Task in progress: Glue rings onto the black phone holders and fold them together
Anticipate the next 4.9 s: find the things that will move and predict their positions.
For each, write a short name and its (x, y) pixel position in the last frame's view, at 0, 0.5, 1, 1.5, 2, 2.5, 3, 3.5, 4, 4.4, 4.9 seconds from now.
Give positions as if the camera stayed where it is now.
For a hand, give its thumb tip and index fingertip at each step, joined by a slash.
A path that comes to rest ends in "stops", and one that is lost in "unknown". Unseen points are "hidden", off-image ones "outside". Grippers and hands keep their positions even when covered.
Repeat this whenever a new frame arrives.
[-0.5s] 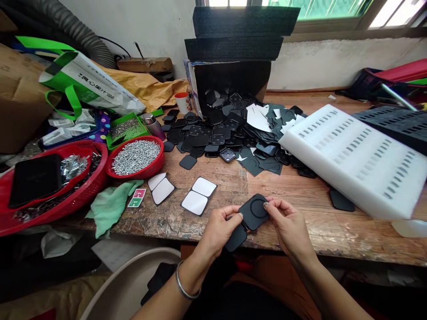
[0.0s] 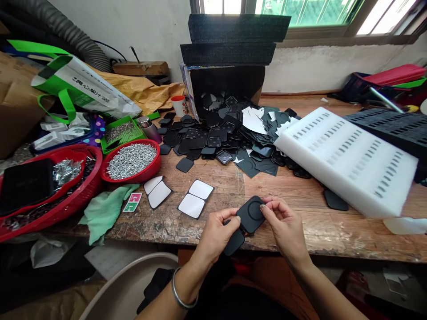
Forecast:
black phone holder with ring: (244, 224) (248, 227) (243, 255) hidden hidden hidden hidden hidden hidden hidden hidden
white two-panel sheet: (195, 199) (195, 199) (195, 199) (191, 206) (149, 212) (153, 193) (157, 189) stops
black hinged phone holder: hidden hidden hidden hidden hidden hidden hidden hidden hidden (287, 132) (278, 189)
black hinged phone holder: hidden hidden hidden hidden hidden hidden hidden hidden hidden (211, 153) (201, 145)
left hand: (244, 218)/(247, 212) (246, 220)/(250, 214) (236, 249)/(241, 252) unknown
right hand: (263, 206)/(265, 212) (267, 211)/(272, 202) (264, 210)/(261, 227) (214, 211)/(206, 212) (168, 194)/(162, 196) (204, 204)/(199, 206) (365, 167)/(359, 166) (272, 163)/(268, 163) (258, 154)/(255, 155) (271, 146)/(269, 144) (265, 185)/(265, 173)

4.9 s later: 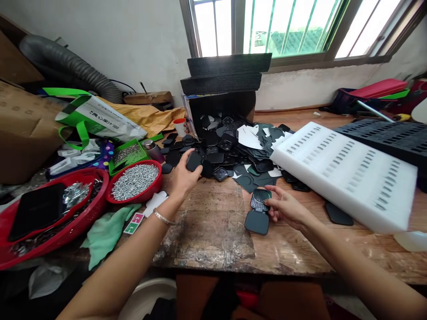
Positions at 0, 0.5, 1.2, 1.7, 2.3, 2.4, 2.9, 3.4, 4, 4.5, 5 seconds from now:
black hinged phone holder: (259, 211) (250, 232) (227, 230) stops
black hinged phone holder: (199, 164) (208, 211) (218, 222) (210, 221) (207, 230) stops
black hinged phone holder: (222, 173) (222, 173) (220, 176) (251, 194) (256, 234) (254, 236) (250, 234) stops
black hinged phone holder: hidden hidden hidden (216, 191) (216, 191) (216, 191) (211, 186) (281, 213) (277, 228) (269, 233) (268, 227)
left hand: (203, 166)/(196, 151) (205, 214)/(196, 202) (245, 249)/(248, 225) (237, 245)/(239, 223) (232, 249)/(234, 225) (235, 249)/(236, 225) (268, 266)/(264, 232) (279, 274)/(273, 232) (258, 268)/(261, 226) (255, 265)/(254, 227) (279, 266)/(279, 233)
right hand: (263, 201)/(264, 188) (256, 216)/(254, 204) (215, 181)/(221, 173) (267, 195)/(265, 200) (266, 241)/(262, 223) (262, 233)/(259, 224) (220, 194)/(222, 194) (299, 206)/(294, 210) (265, 210)/(258, 195) (260, 198)/(260, 191) (258, 177)/(258, 176)

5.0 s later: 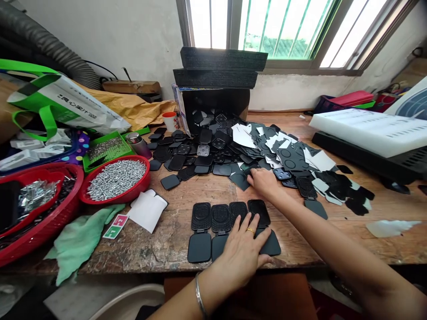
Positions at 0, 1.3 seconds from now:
black hinged phone holder: (246, 178) (284, 224)
left hand: (274, 261)/(273, 228) (298, 257)/(294, 224)
right hand: (251, 175)/(251, 174) (308, 195)/(316, 189)

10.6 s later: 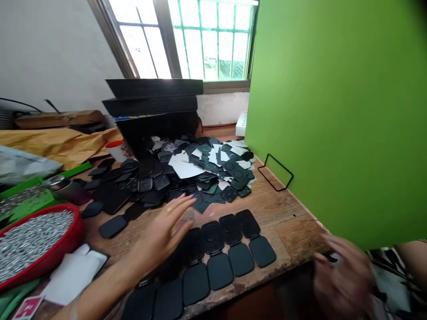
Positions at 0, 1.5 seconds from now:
left hand: (192, 226)/(199, 203) outside/(149, 280)
right hand: (301, 245)/(302, 229) (256, 228)/(250, 214)

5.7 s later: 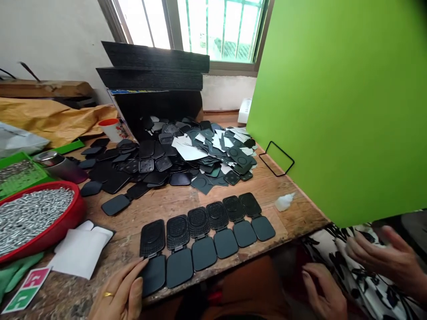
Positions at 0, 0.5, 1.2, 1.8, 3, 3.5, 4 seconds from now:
small white glue bottle: (285, 202) (290, 201) (165, 220) (165, 217) (162, 223) (141, 227) (177, 203)
left hand: (139, 282)/(147, 262) (129, 287)/(141, 270) (152, 291)/(149, 264) (156, 292)/(150, 263) (159, 290)/(152, 262) (158, 290)/(151, 262) (157, 294)/(150, 262)
right hand: (310, 265)/(306, 260) (282, 203)/(285, 196) (163, 220)/(170, 215) (161, 214)/(169, 212) (155, 228)/(162, 229) (136, 229)/(146, 231) (171, 198)/(179, 201)

